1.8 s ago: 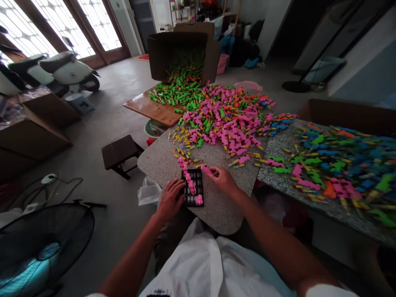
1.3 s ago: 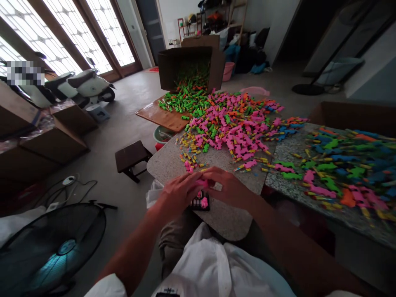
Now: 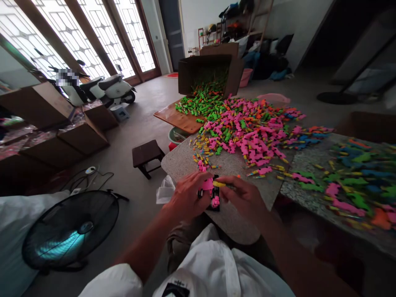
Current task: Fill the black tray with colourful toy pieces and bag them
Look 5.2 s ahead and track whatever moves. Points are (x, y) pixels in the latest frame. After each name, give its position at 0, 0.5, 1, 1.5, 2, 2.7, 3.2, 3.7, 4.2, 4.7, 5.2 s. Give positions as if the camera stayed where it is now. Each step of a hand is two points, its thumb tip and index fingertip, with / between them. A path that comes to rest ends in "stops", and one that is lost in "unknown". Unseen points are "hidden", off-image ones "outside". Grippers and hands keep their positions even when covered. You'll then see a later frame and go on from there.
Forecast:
pink toy with yellow tip: (209, 185) (210, 186) (210, 187) (212, 188) (212, 203) (241, 170) stops
green toy with blue end: (314, 187) (314, 187) (314, 187) (314, 187) (314, 187) (309, 184) (306, 182) (307, 178) (270, 168) (238, 169) (241, 181)
left hand: (207, 190)/(214, 178) (217, 189)/(217, 178) (218, 189)/(216, 179) (218, 188)/(216, 185) (216, 208)/(218, 182) (205, 189)/(207, 183) (213, 193)/(216, 185) (210, 173)/(209, 169) (252, 177)/(259, 160) (234, 173)/(235, 169) (244, 188)/(245, 178)
right hand: (220, 187)/(214, 181) (222, 184)/(215, 185) (221, 182)/(217, 189) (224, 180)/(219, 190) (227, 206)/(225, 208) (300, 173)/(294, 174) (300, 182)/(309, 181) (296, 180)/(297, 175) (271, 171)/(261, 173) (282, 176)/(280, 177) (246, 186)/(242, 183)

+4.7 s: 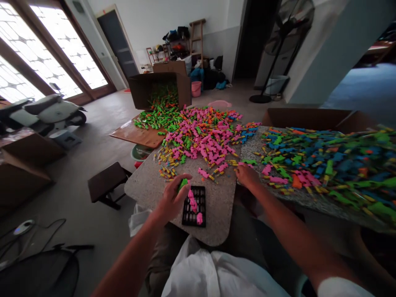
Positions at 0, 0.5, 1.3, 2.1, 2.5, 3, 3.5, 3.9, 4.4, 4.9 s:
green toy with blue end: (184, 183) (189, 194) (187, 202) hidden hidden (193, 201) (198, 176) (200, 176) (194, 175) (199, 177)
left hand: (188, 184)/(191, 179) (198, 197)/(199, 186) (197, 205)/(198, 195) (199, 201)/(198, 197) (199, 200)/(198, 196) (195, 208)/(200, 191) (172, 192)/(172, 180) (183, 195)/(186, 193) (186, 191)/(187, 186) (189, 190)/(190, 187)
right hand: (235, 170)/(235, 171) (199, 194)/(196, 192) (201, 202)/(195, 201) (206, 203)/(198, 198) (204, 200)/(197, 196) (202, 205)/(201, 205) (205, 188)/(206, 192) (193, 188)/(191, 187) (191, 186)/(193, 187) (192, 187)/(193, 190)

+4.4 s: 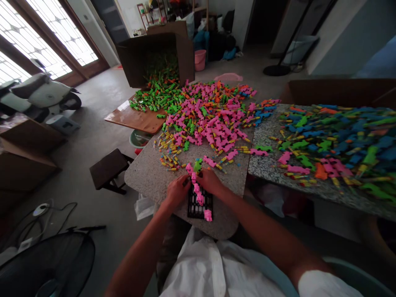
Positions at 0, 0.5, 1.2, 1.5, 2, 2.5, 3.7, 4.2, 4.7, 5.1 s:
green toy with blue end: (198, 166) (206, 167) (200, 166) (205, 162) (199, 170) (194, 169) (213, 168) (182, 173) (172, 175) (186, 185)
yellow pen-tip insert: hidden hidden hidden hidden hidden hidden (255, 149) (237, 160) (217, 171) (200, 181)
left hand: (190, 182)/(191, 176) (192, 181)/(193, 177) (191, 180)/(192, 178) (190, 180)/(192, 179) (189, 180)/(191, 178) (188, 180)/(190, 177) (216, 173)/(215, 153) (186, 178)/(181, 173) (180, 183)/(181, 167) (194, 191)/(196, 174)
right hand: (195, 176)/(196, 178) (196, 177)/(197, 181) (196, 177)/(196, 178) (198, 175)/(198, 178) (196, 178)/(197, 179) (193, 178)/(194, 178) (220, 172)/(209, 160) unknown

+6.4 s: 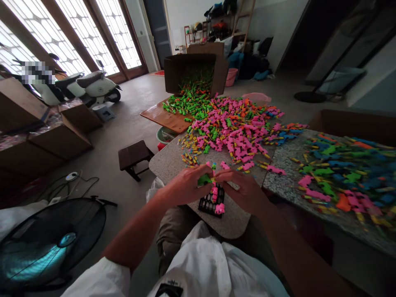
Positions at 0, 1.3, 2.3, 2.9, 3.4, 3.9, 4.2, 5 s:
black grid tray: (212, 201) (212, 201) (212, 195) (205, 192) (201, 197) stops
green toy with blue end: (205, 179) (235, 175) (214, 173) (202, 176) stops
green toy with yellow tip: (207, 149) (207, 149) (207, 149) (207, 149) (207, 149) (204, 163) (208, 158) (212, 154)
yellow pen-tip insert: (213, 181) (227, 179) hidden hidden hidden hidden hidden hidden
left hand: (212, 185)/(214, 179) (200, 185)/(200, 183) (205, 186)/(208, 185) (196, 184)/(200, 182) (193, 187)/(198, 185) stops
right hand: (221, 183)/(213, 182) (222, 181)/(222, 186) (212, 184)/(211, 184) (227, 179)/(229, 178) (218, 153)/(218, 156) (209, 158)/(207, 160) (214, 156)/(210, 152) (220, 155)/(219, 154)

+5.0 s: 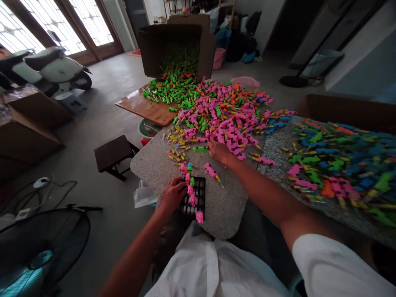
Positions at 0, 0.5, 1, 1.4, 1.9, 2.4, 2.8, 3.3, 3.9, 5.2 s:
green toy with yellow tip: (201, 149) (208, 184) (200, 188) (196, 186) (194, 183) stops
green toy with yellow tip: hidden hidden hidden hidden hidden (194, 128) (196, 153) (196, 153) (196, 153) (206, 193)
right hand: (210, 150)/(209, 148) (198, 193)/(200, 200) (196, 197)/(195, 195) (196, 196)/(195, 196) (206, 161)/(202, 162) (204, 128)/(202, 128) (203, 142)/(202, 144) (201, 146)/(196, 144) (207, 145)/(205, 147) (202, 203)/(201, 205)

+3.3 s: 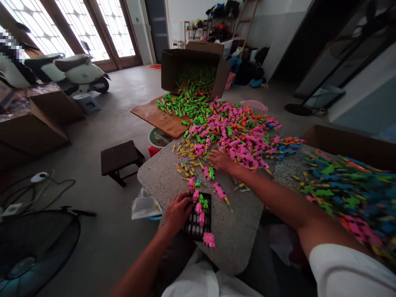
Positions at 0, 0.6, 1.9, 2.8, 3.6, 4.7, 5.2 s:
green toy with yellow tip: (211, 172) (211, 172) (219, 218) (212, 222) stops
green toy with yellow tip: hidden hidden (208, 158) (208, 158) (210, 154) (219, 237) (221, 242)
right hand: (211, 163)/(206, 159) (217, 163)/(215, 164) (211, 226)/(209, 228) (216, 210)/(210, 211) (219, 154)/(216, 153) (210, 241)/(208, 241) (229, 205)/(230, 202)

